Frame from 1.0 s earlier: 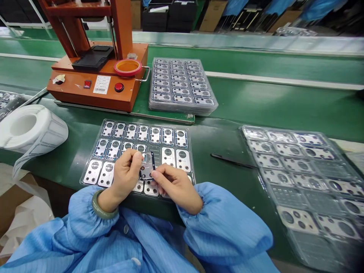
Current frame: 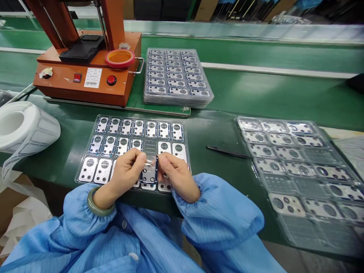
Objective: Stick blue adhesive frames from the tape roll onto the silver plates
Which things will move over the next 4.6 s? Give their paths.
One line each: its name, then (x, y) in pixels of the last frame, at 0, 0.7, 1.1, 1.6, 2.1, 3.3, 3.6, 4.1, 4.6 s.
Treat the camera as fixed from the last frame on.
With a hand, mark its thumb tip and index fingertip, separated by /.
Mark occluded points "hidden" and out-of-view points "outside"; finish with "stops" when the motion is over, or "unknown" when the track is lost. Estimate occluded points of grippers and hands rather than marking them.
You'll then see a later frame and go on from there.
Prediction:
silver plate with holes: (149, 171) (145, 174) (147, 160) (144, 152) (154, 150) (151, 146) stops
left hand: (145, 154)/(142, 165) (142, 162)/(142, 166) (140, 150)/(143, 153) (136, 144)/(139, 146) (145, 149)/(143, 143) (4, 173)/outside (13, 161)/(17, 156) (5, 162)/(14, 161) outside
right hand: (156, 158)/(155, 168) (144, 171)/(152, 174) (149, 160)/(153, 168) (149, 164)/(153, 169) (156, 151)/(161, 148) (149, 156)/(151, 152) (148, 156)/(152, 153) (148, 157)/(152, 156) (152, 154)/(153, 152)

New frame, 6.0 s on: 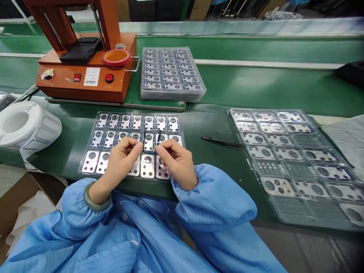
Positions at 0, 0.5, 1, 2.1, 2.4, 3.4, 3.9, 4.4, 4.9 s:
silver plate with holes: (162, 140) (162, 140) (162, 140) (162, 140) (162, 140) (162, 140) (162, 140) (165, 142) (177, 130)
blue adhesive frame: (151, 142) (166, 140) (165, 147) (163, 144) (163, 144) (163, 144) (163, 144) (165, 145) (176, 136)
left hand: (145, 143)/(140, 148) (158, 138)/(154, 142) (160, 141)/(159, 146) (160, 146)/(158, 150) (160, 146)/(159, 150) (158, 148)/(158, 149) (158, 148)/(157, 150) (160, 148)/(159, 147) (165, 146)/(167, 134)
right hand: (157, 147)/(158, 153) (171, 143)/(172, 149) (169, 143)/(170, 148) (168, 146)/(169, 152) (168, 145)/(170, 152) (168, 146)/(168, 152) (170, 149)/(170, 154) (169, 148)/(171, 150) (180, 142)/(182, 142)

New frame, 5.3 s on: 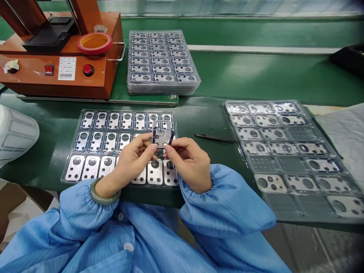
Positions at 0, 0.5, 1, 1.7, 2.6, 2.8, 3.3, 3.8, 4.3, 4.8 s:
silver plate with holes: (163, 136) (159, 139) (154, 143) (150, 147) (150, 150) (150, 148) (148, 149) (154, 162) (153, 170) (157, 168)
blue adhesive frame: (163, 139) (161, 141) (155, 145) (151, 148) (150, 151) (150, 150) (149, 150) (154, 163) (153, 171) (157, 169)
left hand: (156, 146)/(155, 136) (154, 146)/(152, 142) (147, 143)/(147, 142) (142, 140)/(146, 140) (139, 138)/(144, 145) (140, 137)/(145, 145) (138, 137)/(143, 144) (148, 147)/(151, 156) (157, 152)/(149, 162) (152, 150)/(147, 158)
right hand: (166, 148)/(168, 148) (164, 151)/(165, 151) (160, 154)/(161, 156) (155, 158)/(155, 160) (165, 162)/(156, 157) (165, 164)/(156, 154) (158, 157)/(157, 161) (161, 153)/(162, 160) (155, 158)/(162, 168) (159, 155)/(164, 165)

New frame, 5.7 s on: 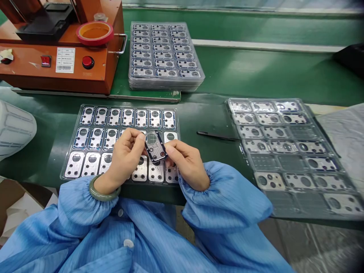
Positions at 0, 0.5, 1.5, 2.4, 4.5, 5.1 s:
silver plate with holes: (155, 146) (153, 141) (159, 140) (156, 137) stops
blue adhesive frame: (155, 147) (153, 142) (159, 140) (155, 140) stops
blue adhesive frame: hidden hidden hidden hidden (54, 147) (163, 140)
left hand: (145, 134)/(142, 141) (140, 130)/(139, 137) (143, 130)/(141, 131) (24, 178)/(10, 180) (52, 160)/(43, 152) (154, 144)/(150, 123)
right hand: (165, 146)/(163, 156) (162, 150)/(164, 155) (165, 143)/(164, 140) (162, 142)/(166, 139) (160, 144)/(162, 141) (175, 146)/(172, 145)

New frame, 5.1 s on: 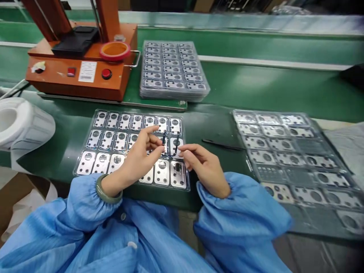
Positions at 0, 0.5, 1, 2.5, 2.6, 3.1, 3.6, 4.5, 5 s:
silver plate with holes: (176, 146) (176, 146) (176, 146) (176, 146) (176, 146) (176, 146) (178, 146) (185, 143) (179, 147)
blue adhesive frame: (171, 145) (177, 147) (178, 146) (179, 150) (179, 150) (178, 150) (178, 150) (186, 153) (181, 151)
left hand: (162, 148)/(159, 129) (166, 148)/(167, 132) (171, 149)/(167, 152) (173, 152)/(172, 156) (173, 153)/(172, 155) (171, 154)/(171, 155) (173, 153)/(172, 153) (174, 158)/(175, 151) (174, 153)/(171, 154)
right hand: (182, 150)/(178, 150) (183, 152)/(182, 155) (183, 153)/(184, 157) (184, 152)/(185, 158) (183, 153)/(185, 159) (183, 153)/(184, 159) (185, 153)/(185, 156) (189, 155)/(192, 155) (183, 161)/(186, 159)

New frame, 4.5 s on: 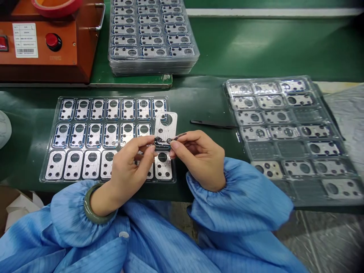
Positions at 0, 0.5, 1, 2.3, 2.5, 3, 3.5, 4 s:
silver plate with holes: (166, 129) (159, 134) (155, 139) (148, 150) (147, 150) (147, 150) (144, 152) (151, 161)
blue adhesive frame: (167, 141) (160, 139) (155, 141) (148, 151) (148, 152) (147, 152) (145, 153) (151, 162)
left hand: (153, 149)/(154, 140) (151, 144)/(149, 144) (147, 144)/(146, 145) (136, 142)/(141, 147) (136, 141)/(141, 146) (134, 139)/(138, 149) (132, 140)/(136, 151) (142, 146)/(144, 157)
right hand: (171, 143)/(174, 142) (164, 150)/(166, 149) (160, 155)/(161, 153) (155, 162)/(155, 162) (155, 163)/(155, 163) (157, 171)/(152, 160) (151, 163)/(156, 171) (163, 157)/(160, 164)

